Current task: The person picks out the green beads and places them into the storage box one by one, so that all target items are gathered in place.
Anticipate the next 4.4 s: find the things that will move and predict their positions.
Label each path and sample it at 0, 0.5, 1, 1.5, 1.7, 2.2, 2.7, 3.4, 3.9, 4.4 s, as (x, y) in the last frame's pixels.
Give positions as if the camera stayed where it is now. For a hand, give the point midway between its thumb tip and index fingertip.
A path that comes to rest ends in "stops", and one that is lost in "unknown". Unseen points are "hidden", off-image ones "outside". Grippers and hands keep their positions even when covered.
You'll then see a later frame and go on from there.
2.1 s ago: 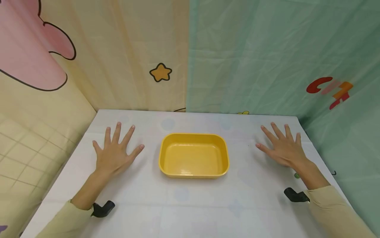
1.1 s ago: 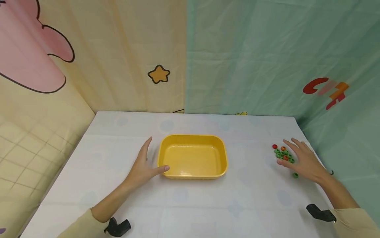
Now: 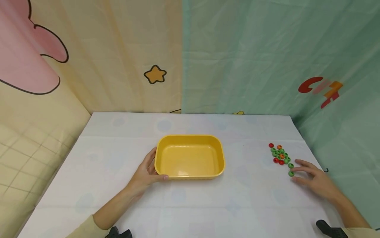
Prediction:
green bead: (291, 174) (290, 172) (283, 163) (269, 156) (263, 153) (251, 144) (238, 139) (217, 136) (199, 136) (182, 137)
right hand: (292, 175) (290, 175) (283, 166) (269, 158) (262, 156) (250, 147) (237, 141) (216, 138) (198, 138) (179, 140)

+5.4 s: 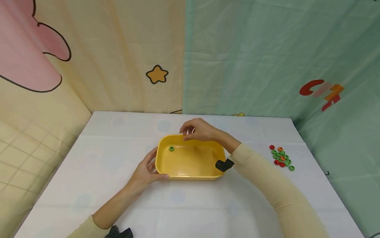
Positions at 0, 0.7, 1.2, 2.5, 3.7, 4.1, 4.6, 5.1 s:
right hand: (181, 137) (199, 136) (218, 138) (242, 141) (269, 147) (282, 152) (291, 161) (293, 170)

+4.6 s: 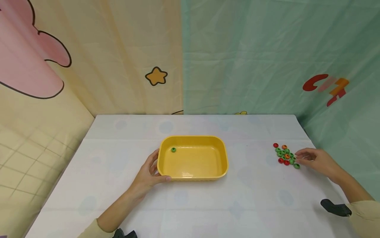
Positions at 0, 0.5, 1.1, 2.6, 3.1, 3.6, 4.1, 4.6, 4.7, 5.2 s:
green bead: (296, 166) (296, 166) (297, 163) (265, 142) (253, 139) (243, 137) (234, 137) (222, 136) (219, 136) (203, 135)
right hand: (295, 159) (298, 168) (297, 165) (264, 145) (252, 142) (242, 140) (232, 139) (220, 139) (218, 139) (202, 139)

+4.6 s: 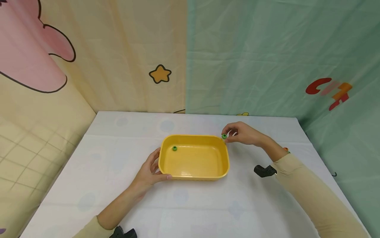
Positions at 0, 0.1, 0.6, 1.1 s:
green bead: (224, 136) (221, 136) (206, 135) (191, 136)
right hand: (222, 139) (220, 139) (204, 138) (189, 138)

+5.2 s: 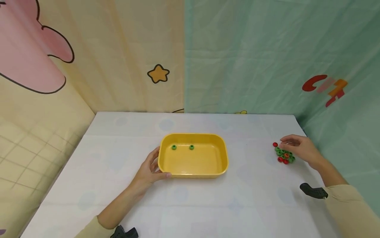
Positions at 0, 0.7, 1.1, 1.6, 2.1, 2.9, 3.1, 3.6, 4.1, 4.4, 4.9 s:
green bead: (293, 159) (293, 159) (292, 157) (293, 153) (284, 148) (269, 139) (263, 137) (246, 133) (232, 130) (223, 129) (212, 129)
right hand: (281, 144) (296, 158) (292, 160) (292, 155) (283, 149) (266, 142) (260, 140) (244, 135) (230, 133) (222, 132) (210, 132)

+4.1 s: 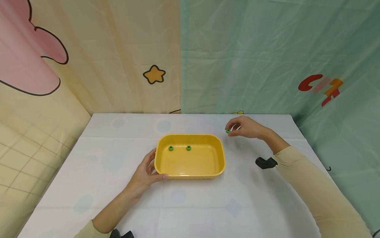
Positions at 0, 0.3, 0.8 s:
green bead: (228, 131) (220, 130) (208, 130)
right hand: (227, 133) (218, 133) (207, 133)

